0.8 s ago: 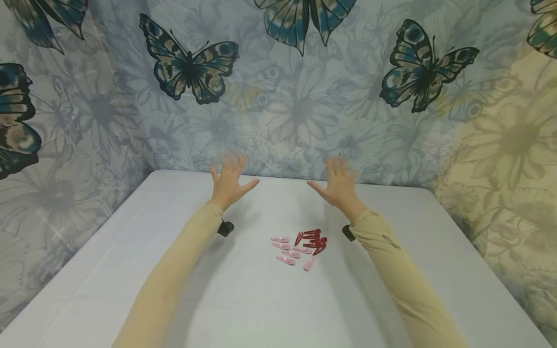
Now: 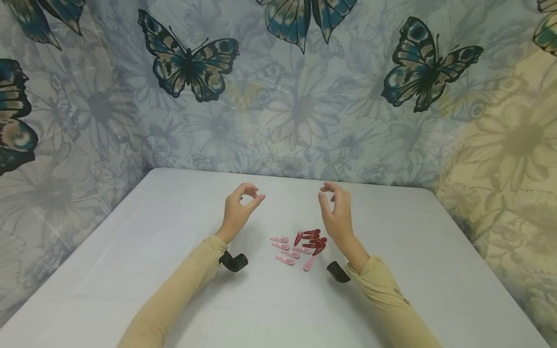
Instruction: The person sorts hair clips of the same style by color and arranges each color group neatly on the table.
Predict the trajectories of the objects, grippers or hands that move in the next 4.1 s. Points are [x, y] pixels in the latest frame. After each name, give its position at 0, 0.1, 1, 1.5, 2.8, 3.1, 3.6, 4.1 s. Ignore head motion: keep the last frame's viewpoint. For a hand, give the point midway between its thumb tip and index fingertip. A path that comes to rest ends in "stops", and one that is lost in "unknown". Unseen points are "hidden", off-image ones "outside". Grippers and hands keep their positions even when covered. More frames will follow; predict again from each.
left hand: [269, 193] [268, 197] [283, 224] [285, 234] stops
right hand: [329, 190] [327, 195] [307, 224] [297, 244] [296, 251] stops

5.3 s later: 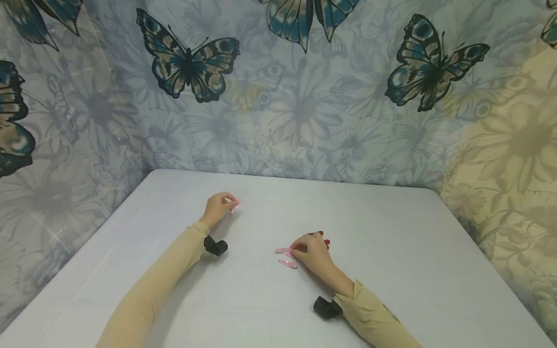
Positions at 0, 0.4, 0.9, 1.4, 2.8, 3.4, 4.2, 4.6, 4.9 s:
pink hair clip: [236, 205] [225, 202] [223, 203] [220, 203] stops
pink hair clip: [284, 250] [284, 251] [284, 251] [285, 251] [286, 249] [289, 238] [272, 206] [256, 202] [246, 200]
left hand: [244, 203] [233, 198] [228, 198] [226, 201] stops
right hand: [299, 253] [299, 253] [299, 252] [300, 253] [303, 252] [301, 236] [282, 202] [265, 195] [254, 195]

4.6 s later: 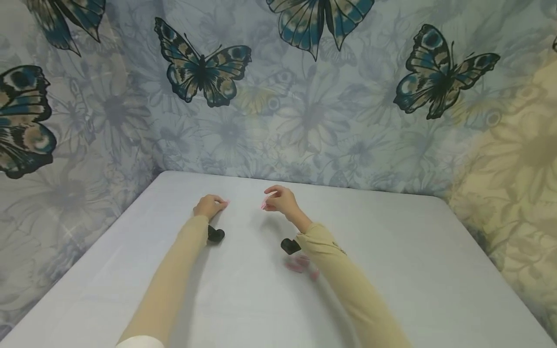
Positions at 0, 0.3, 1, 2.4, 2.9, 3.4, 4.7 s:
pink hair clip: [264, 205] [253, 203] [238, 207] stops
right hand: [273, 198] [262, 198] [245, 203] [242, 201] [253, 183] [291, 183] [313, 258]

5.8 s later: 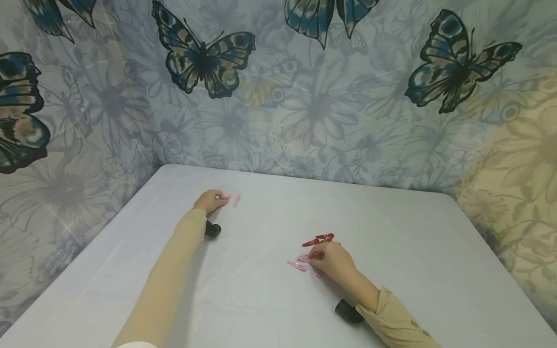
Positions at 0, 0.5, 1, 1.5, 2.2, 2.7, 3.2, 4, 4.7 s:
pink hair clip: [304, 259] [306, 258] [306, 254] [306, 250] [306, 239] [282, 214] [267, 205] [247, 202] [245, 201]
right hand: [317, 263] [321, 263] [320, 260] [316, 251] [315, 232] [291, 212] [279, 204] [255, 197] [254, 198]

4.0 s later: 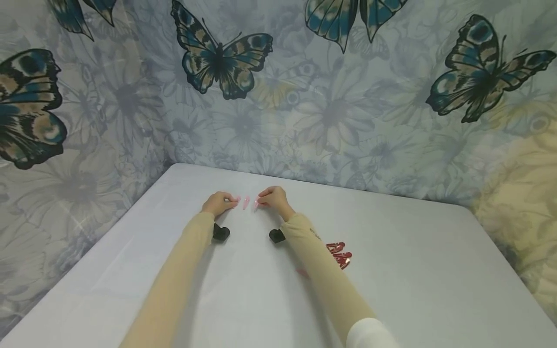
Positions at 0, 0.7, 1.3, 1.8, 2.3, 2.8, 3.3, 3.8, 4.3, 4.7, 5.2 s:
right hand: [265, 200] [264, 201] [265, 200] [268, 192] [281, 179] [290, 190] [318, 222] [323, 257] [322, 273] [322, 276] [328, 277]

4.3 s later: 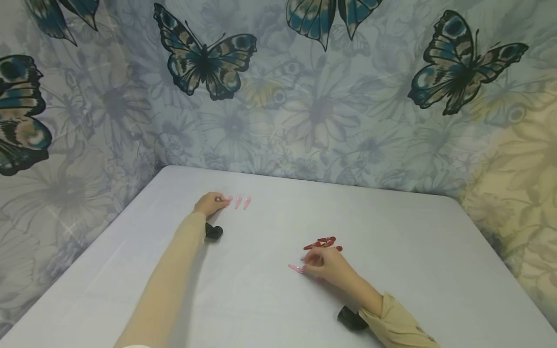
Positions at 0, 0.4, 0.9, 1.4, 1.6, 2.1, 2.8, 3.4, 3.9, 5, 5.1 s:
pink hair clip: [297, 269] [296, 269] [299, 270] [302, 269] [303, 268] [306, 267] [301, 209] [274, 197] [262, 198] [256, 202] [256, 201]
right hand: [311, 267] [312, 270] [317, 271] [317, 268] [316, 266] [311, 259] [306, 207] [279, 194] [268, 194] [264, 201] [264, 202]

